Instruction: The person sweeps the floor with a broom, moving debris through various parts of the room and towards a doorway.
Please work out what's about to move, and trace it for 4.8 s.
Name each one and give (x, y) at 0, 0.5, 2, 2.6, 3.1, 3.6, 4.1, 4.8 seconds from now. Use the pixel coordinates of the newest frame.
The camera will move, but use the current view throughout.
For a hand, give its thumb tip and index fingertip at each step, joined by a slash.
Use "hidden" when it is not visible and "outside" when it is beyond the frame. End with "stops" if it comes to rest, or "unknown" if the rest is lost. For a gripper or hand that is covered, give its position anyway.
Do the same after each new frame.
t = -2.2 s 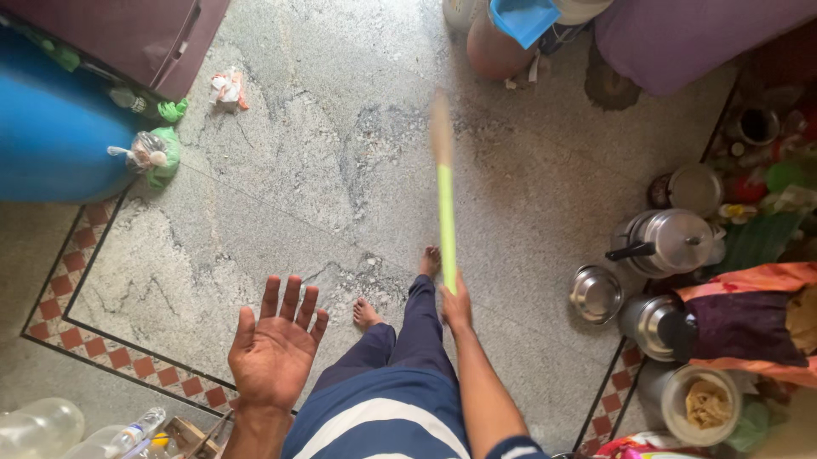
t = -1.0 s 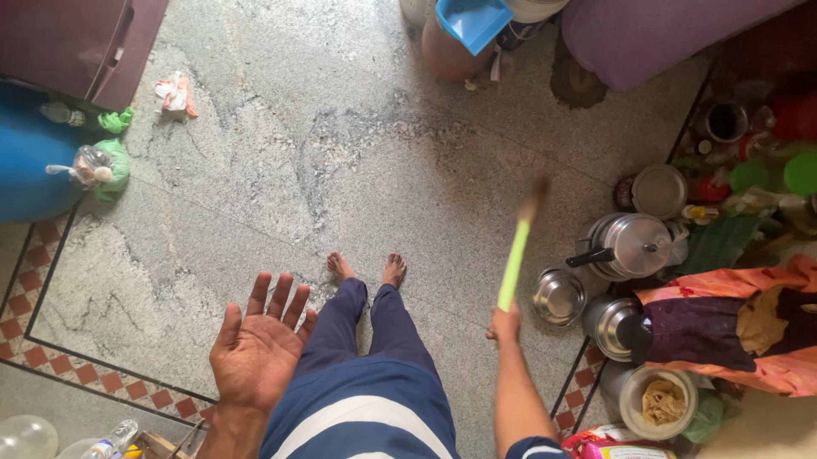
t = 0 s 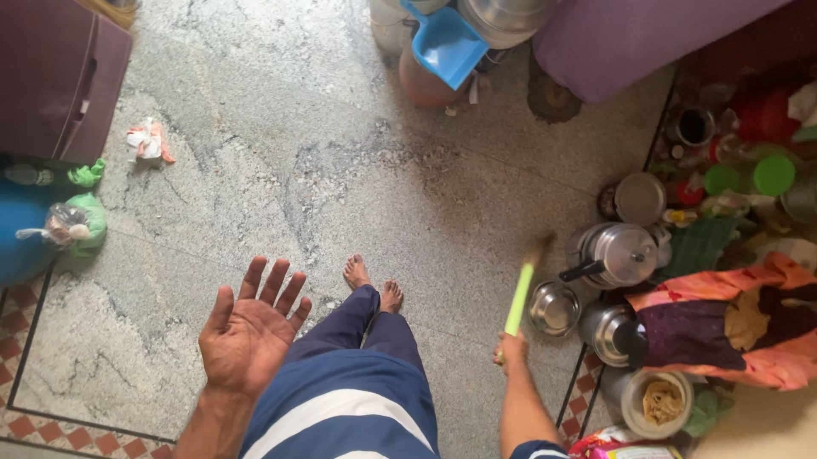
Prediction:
grass broom with lime green handle: (521, 296) (368, 195) (575, 246) (495, 238) (474, 316) (502, 301) (388, 249) (350, 230)
left hand: (220, 284)/(260, 261) (233, 256)/(272, 232) (395, 321)/(406, 283) (281, 454)/(293, 406) outside/(298, 423) outside/(299, 418) outside/(280, 429) (266, 442)/(263, 396)
right hand: (497, 324)/(502, 319) (394, 253)/(403, 219) (575, 287)/(574, 266) (512, 296)/(509, 277) (478, 335)/(475, 329) (487, 319)/(489, 319) (442, 311)/(433, 290) (399, 222)/(406, 223)

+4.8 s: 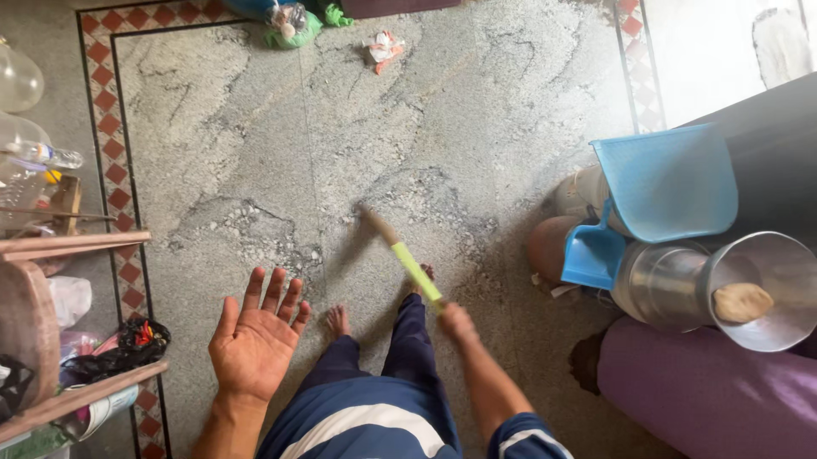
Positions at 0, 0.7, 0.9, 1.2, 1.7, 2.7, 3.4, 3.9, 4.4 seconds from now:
grass broom with lime green handle: (406, 258) (357, 252) (345, 270) (440, 202) (367, 178) (456, 100) (387, 106) (400, 67) (297, 67)
left hand: (226, 298)/(260, 273) (260, 310)/(290, 282) (247, 315)/(277, 289) (226, 313)/(258, 287) (190, 258)/(225, 238) (137, 184)/(175, 171) (192, 104)/(227, 99) (185, 92)/(224, 85) (131, 122)/(171, 112)
right hand: (434, 298)/(435, 303) (391, 281)/(388, 269) (380, 280)/(374, 272) (461, 233)/(467, 245) (390, 241)/(399, 244) (459, 156)/(456, 169) (406, 150)/(403, 146) (407, 125)/(411, 132) (304, 107)/(312, 97)

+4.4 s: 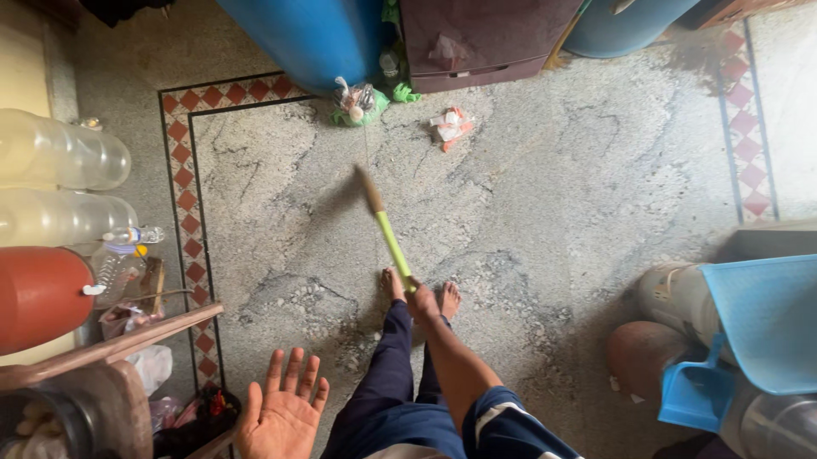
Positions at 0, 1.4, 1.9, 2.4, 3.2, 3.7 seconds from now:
grass broom with lime green handle: (388, 232) (242, 222) (347, 219) (350, 203) (480, 194) (567, 170)
left hand: (251, 380)/(283, 348) outside/(34, 306) (57, 277)/(98, 258) (155, 286)/(195, 267) (372, 133)/(390, 140) (458, 121)/(448, 136)
right hand: (397, 279)/(402, 260) (244, 272)/(258, 253) (335, 289)/(353, 271) (357, 262)/(367, 250) (441, 250)/(440, 252) (469, 220)/(478, 221)

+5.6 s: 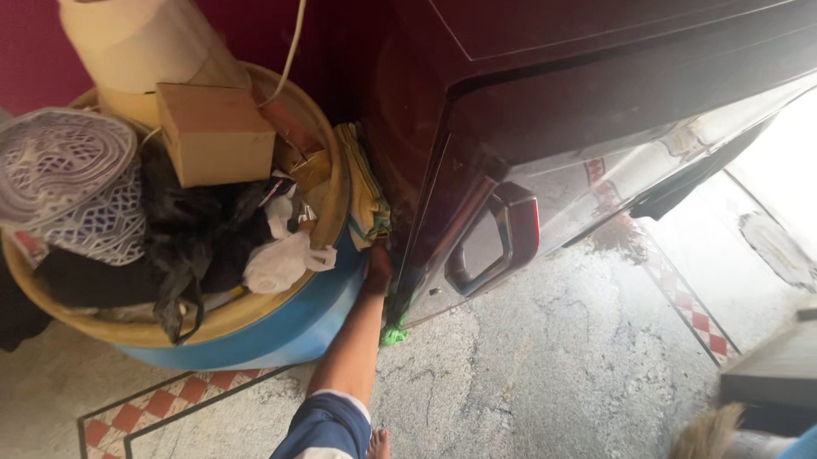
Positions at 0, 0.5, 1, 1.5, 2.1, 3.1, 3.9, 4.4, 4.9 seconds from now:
left hand: (381, 211)/(387, 209) (390, 215)/(387, 214) (394, 284)/(395, 274) outside outside outside outside outside outside

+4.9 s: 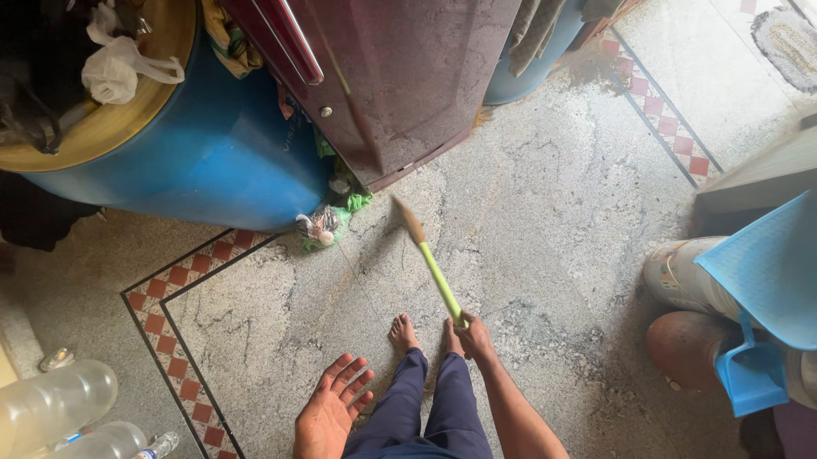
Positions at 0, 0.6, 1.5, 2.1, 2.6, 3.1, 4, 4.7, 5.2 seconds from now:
grass broom with lime green handle: (433, 264) (401, 299) (446, 311) (581, 203) (547, 297) (531, 226) (508, 160) (534, 120) (547, 103)
left hand: (323, 377)/(349, 355) (336, 360)/(361, 342) (449, 358)/(463, 333) (491, 356)/(500, 335) (489, 337)/(496, 320) (440, 340)/(452, 320) (358, 228)/(384, 218) (475, 112)/(488, 120) (530, 28)/(541, 45)
right hand: (452, 321)/(460, 303) (431, 350)/(432, 330) (494, 354)/(488, 332) (600, 279)/(597, 277) (595, 346)/(586, 335) (566, 297)/(555, 285) (516, 230)/(523, 216) (552, 173)/(556, 167) (560, 151)/(564, 150)

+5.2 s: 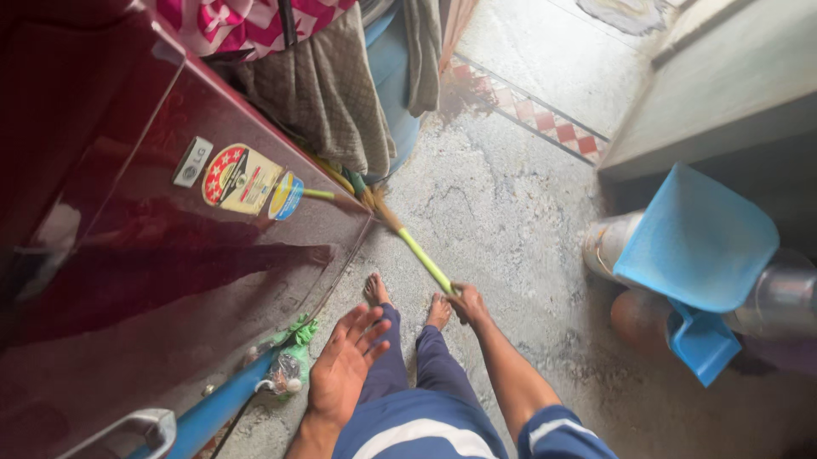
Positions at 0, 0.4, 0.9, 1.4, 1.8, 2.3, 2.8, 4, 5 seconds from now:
grass broom with lime green handle: (415, 247) (402, 240) (403, 243) (414, 214) (452, 179) (501, 128) (513, 96) (504, 140) (594, 123)
left hand: (338, 332)/(362, 306) (315, 268)/(348, 252) (318, 246)/(351, 233) (320, 239)/(352, 227) (349, 195)/(377, 188) (406, 138)/(427, 137) (419, 127)/(434, 128) (453, 107)/(466, 111) (565, 1)/(581, 15)
right hand: (445, 297)/(451, 281) (423, 292)/(430, 275) (438, 302)/(440, 281) (437, 274)/(442, 254) (463, 241)/(469, 230) (512, 184)/(513, 177) (520, 149)/(523, 142) (543, 188)/(532, 195) (557, 196)/(576, 192)

